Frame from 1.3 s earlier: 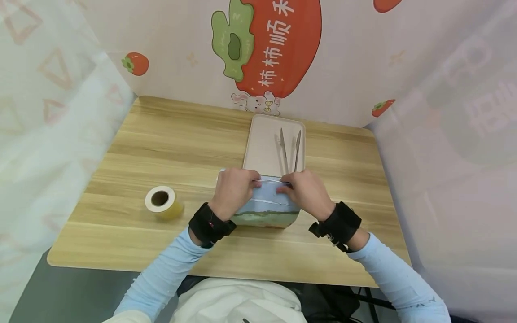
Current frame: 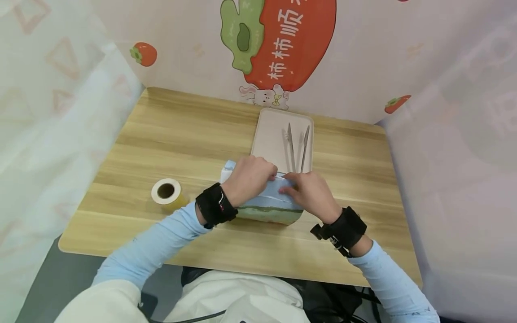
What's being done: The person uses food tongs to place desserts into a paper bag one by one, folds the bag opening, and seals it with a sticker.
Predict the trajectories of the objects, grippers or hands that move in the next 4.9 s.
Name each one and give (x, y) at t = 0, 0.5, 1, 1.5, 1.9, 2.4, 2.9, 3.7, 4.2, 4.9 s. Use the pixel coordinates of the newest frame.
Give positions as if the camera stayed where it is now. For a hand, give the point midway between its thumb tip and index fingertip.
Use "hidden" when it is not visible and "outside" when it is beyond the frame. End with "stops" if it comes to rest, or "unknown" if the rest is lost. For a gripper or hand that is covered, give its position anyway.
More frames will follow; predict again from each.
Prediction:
roll of yellow stickers: (169, 195) (169, 195) (169, 195) (169, 195) (169, 195) (169, 195) (159, 192) (149, 194) (143, 193) (142, 190)
left hand: (266, 177) (235, 177) (228, 175) (229, 176) (221, 179) (193, 173) (160, 199) (155, 202) (150, 201) (150, 197)
right hand: (277, 187) (278, 187) (283, 186) (294, 185) (290, 186) (272, 191) (183, 219) (162, 197) (157, 190) (154, 189)

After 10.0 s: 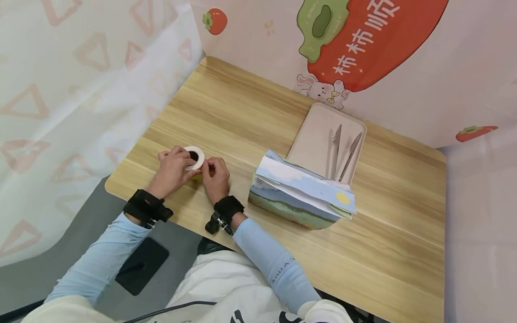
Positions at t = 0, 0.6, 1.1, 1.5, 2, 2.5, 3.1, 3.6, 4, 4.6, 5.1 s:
yellow sticker strip: hidden hidden hidden hidden (208, 165) (217, 167) (220, 171) (219, 175) (217, 170) (222, 168) (218, 174)
left hand: (193, 169) (193, 169) (193, 169) (192, 169) (194, 168) (194, 167) (189, 164) (195, 156) (200, 137) (216, 172) (217, 171)
right hand: (199, 162) (201, 161) (199, 160) (200, 160) (208, 165) (221, 169) (228, 172) (224, 170) (223, 166) (225, 160) (221, 160)

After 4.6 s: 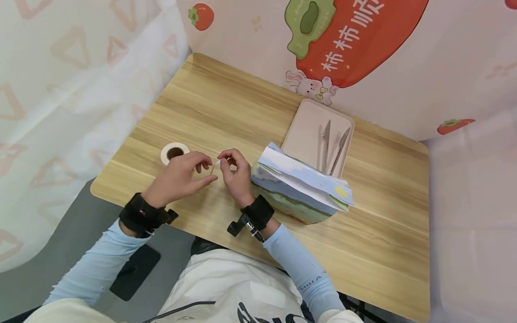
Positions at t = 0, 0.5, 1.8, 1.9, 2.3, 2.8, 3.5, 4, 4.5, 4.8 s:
yellow sticker strip: (213, 167) (209, 173) (282, 190) (294, 194) (307, 201) (309, 195) stops
left hand: (208, 172) (208, 170) (246, 161) (261, 154) (289, 173) stops
right hand: (216, 159) (212, 160) (286, 180) (298, 183) (310, 186) (310, 182) (307, 186) stops

